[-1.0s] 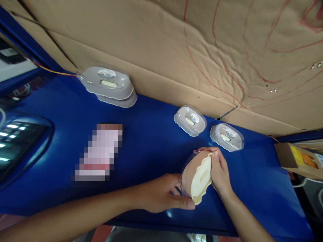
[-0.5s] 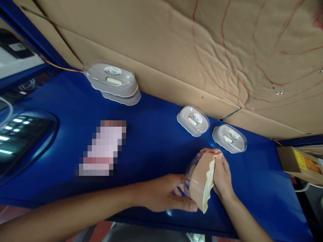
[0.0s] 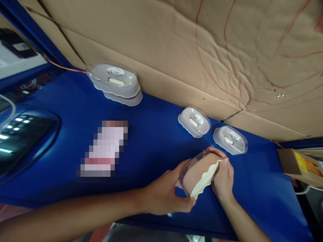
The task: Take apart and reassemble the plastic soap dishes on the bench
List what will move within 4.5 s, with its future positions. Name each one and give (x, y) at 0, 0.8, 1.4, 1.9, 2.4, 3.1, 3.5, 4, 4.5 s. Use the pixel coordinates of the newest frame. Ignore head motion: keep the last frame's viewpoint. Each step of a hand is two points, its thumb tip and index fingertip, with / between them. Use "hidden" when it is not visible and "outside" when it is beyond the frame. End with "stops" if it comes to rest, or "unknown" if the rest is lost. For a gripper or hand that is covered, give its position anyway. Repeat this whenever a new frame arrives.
peach slotted soap dish insert: (200, 174) (207, 191) (210, 197) (167, 130) (158, 121) (157, 119) (158, 119) (159, 120) (182, 161)
clear lid of peach soap dish: (192, 166) (202, 177) (205, 183) (168, 128) (158, 119) (158, 116) (158, 116) (160, 118) (182, 158)
left hand: (195, 206)/(200, 162) (189, 218)/(199, 166) (198, 239)/(204, 175) (168, 140)/(169, 123) (162, 130)/(158, 110) (162, 126)/(154, 111) (160, 128)/(153, 111) (163, 130)/(156, 113) (167, 169)/(184, 148)
right hand: (223, 156)/(210, 149) (232, 167)/(214, 161) (244, 186)/(218, 173) (205, 159)/(211, 144) (197, 160)/(201, 145) (195, 162)/(196, 148) (193, 164)/(194, 149) (193, 164)/(193, 150) (188, 173)/(197, 149)

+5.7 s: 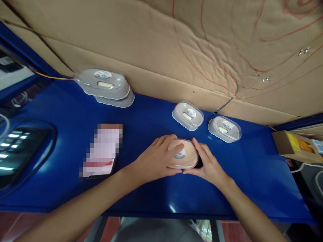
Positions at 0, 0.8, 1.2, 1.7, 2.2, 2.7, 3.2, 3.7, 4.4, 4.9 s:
peach slotted soap dish insert: (181, 155) (181, 155) (174, 147) (161, 113) (155, 105) stops
clear lid of peach soap dish: (180, 153) (181, 153) (173, 145) (160, 109) (155, 102) stops
grey slotted soap dish insert: (188, 116) (188, 116) (188, 116) (188, 116) (185, 134) (182, 150) (181, 168) (183, 154) (187, 151) (191, 137)
clear lid of grey soap dish: (189, 114) (189, 114) (189, 114) (189, 114) (187, 131) (184, 147) (192, 133) (195, 117) stops
cream base of grey soap dish: (187, 117) (187, 117) (187, 117) (187, 117) (185, 135) (181, 150) (181, 168) (183, 153) (182, 163) (181, 175)
left hand: (178, 171)/(183, 150) (177, 172)/(189, 148) (171, 158)/(173, 137) (162, 121)/(158, 104) (178, 147)/(178, 116) (179, 170)/(177, 125) (170, 186)/(188, 151) (180, 171)/(183, 138) (175, 171)/(184, 135) (166, 186)/(184, 160)
right hand: (184, 172)/(194, 139) (184, 170)/(192, 140) (184, 168)/(193, 138) (191, 144)/(194, 126) (187, 149)/(190, 138) (189, 164)/(188, 141) (195, 144)/(199, 130) (187, 169)/(186, 144) (192, 162)/(185, 150) (192, 150)/(188, 138)

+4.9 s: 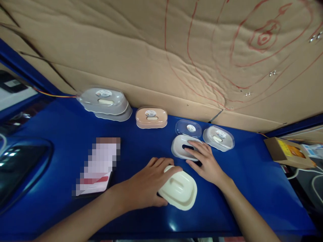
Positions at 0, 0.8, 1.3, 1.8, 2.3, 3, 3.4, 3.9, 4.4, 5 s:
grey slotted soap dish insert: (187, 148) (184, 153) (176, 160) (176, 166) (174, 170) (177, 171) (179, 169) (180, 144) (180, 129) (180, 129)
clear lid of grey soap dish: (189, 128) (189, 128) (189, 128) (190, 137) (195, 147) (178, 167) (180, 166) (181, 142) (181, 126) (181, 126)
cream base of grey soap dish: (178, 188) (170, 162) (175, 160) (176, 166) (173, 169) hidden hidden (179, 144) (180, 129) (180, 129)
grey slotted soap dish insert: (219, 138) (219, 138) (219, 138) (219, 138) (219, 138) (219, 138) (219, 138) (219, 138) (216, 138) (182, 175)
clear lid of grey soap dish: (220, 136) (220, 136) (220, 136) (220, 136) (220, 136) (220, 136) (220, 136) (220, 136) (217, 135) (183, 171)
cream base of grey soap dish: (218, 139) (218, 139) (218, 139) (218, 139) (218, 139) (218, 139) (218, 139) (218, 139) (216, 139) (192, 163)
left hand: (163, 201)/(181, 171) (167, 169)/(172, 141) (167, 177)/(177, 147) (167, 180)/(177, 151) (162, 184)/(175, 150) (171, 187)/(179, 147) (172, 182)/(178, 147) (170, 161)/(173, 147) (170, 163)/(175, 150) (175, 192)/(182, 152)
right hand: (188, 161)/(184, 149) (188, 166)/(187, 151) (181, 175)/(177, 159) (190, 153)/(193, 137) (191, 158)/(192, 142) (178, 185)/(171, 169) (179, 180)/(173, 167) (179, 174)/(176, 162) (208, 142)/(215, 130) (186, 189)/(180, 163)

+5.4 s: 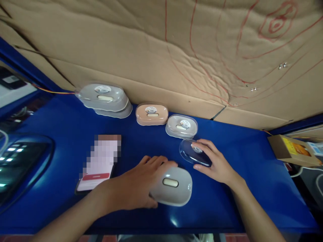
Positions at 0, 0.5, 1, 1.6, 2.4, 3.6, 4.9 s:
grey slotted soap dish insert: (171, 186) (181, 185) (182, 179) (186, 181) (187, 169) (184, 162) (180, 161)
clear lid of grey soap dish: (195, 152) (188, 149) (190, 148) (190, 148) (190, 148) (190, 148) (189, 154)
cream base of grey soap dish: (171, 184) (180, 183) (182, 177) (186, 181) (190, 218) (175, 168) (179, 161)
left hand: (155, 205)/(179, 167) (165, 203)/(182, 172) (167, 193)/(181, 166) (170, 196)/(184, 167) (176, 237)/(175, 221) (168, 180)/(170, 149) (174, 178)/(178, 144)
right hand: (194, 166)/(192, 146) (189, 172)/(185, 152) (186, 196)/(180, 163) (190, 201)/(182, 167) (191, 189)/(184, 166) (186, 179)/(181, 173) (188, 172)/(192, 148)

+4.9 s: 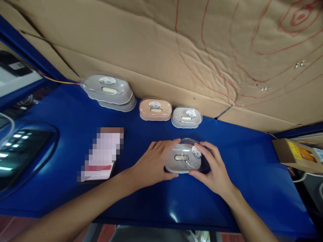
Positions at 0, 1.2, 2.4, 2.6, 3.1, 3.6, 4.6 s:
peach slotted soap dish insert: (155, 110) (155, 110) (156, 137) (166, 165) (164, 168) (175, 162) (174, 155)
clear lid of peach soap dish: (155, 107) (155, 107) (156, 134) (166, 164) (162, 136) stops
cream base of peach soap dish: (156, 110) (156, 110) hidden hidden (164, 167) (175, 162) (178, 178)
grey slotted soap dish insert: (181, 159) (180, 162) (214, 129) stops
clear lid of grey soap dish: (191, 152) (181, 159) (215, 126) stops
cream base of grey soap dish: (181, 159) hidden (212, 129) stops
left hand: (175, 175)/(180, 141) (176, 175)/(183, 144) (161, 152)/(165, 139) (165, 175)/(169, 159) (164, 143)/(164, 128) (179, 181)/(189, 155) (181, 167)/(182, 149)
right hand: (190, 170)/(195, 146) (178, 175)/(181, 152) (213, 141)/(219, 128) (194, 164)/(192, 150) (179, 183)/(173, 174) (187, 176)/(183, 169) (190, 185)/(183, 184)

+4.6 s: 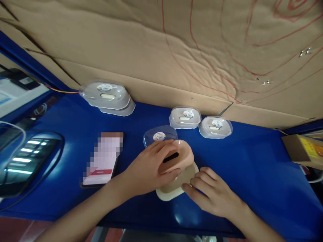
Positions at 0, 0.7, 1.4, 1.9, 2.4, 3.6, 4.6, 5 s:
peach slotted soap dish insert: (173, 158) (167, 151) (167, 154) (167, 154) (171, 161) (179, 152) (181, 156) (184, 166)
clear lid of peach soap dish: (160, 137) (160, 137) (152, 126) (167, 145) (171, 157) (179, 150) (181, 152) (184, 163)
cream base of peach soap dish: (177, 182) (174, 189) (173, 190) (177, 201) (177, 201) (177, 201) (177, 201) hidden
left hand: (180, 170)/(180, 151) (167, 147)/(168, 133) (153, 135)/(152, 123) (166, 155)/(161, 137) (162, 175)/(172, 149) (175, 165)/(181, 146) (179, 171)/(178, 146) (179, 183)/(183, 158)
right hand: (189, 188)/(183, 188) (178, 201)/(181, 196) (178, 191)/(173, 179) (190, 177)/(187, 161) (188, 168)/(186, 153) (190, 164)/(187, 151) (209, 153)/(200, 146) (201, 154)/(194, 146)

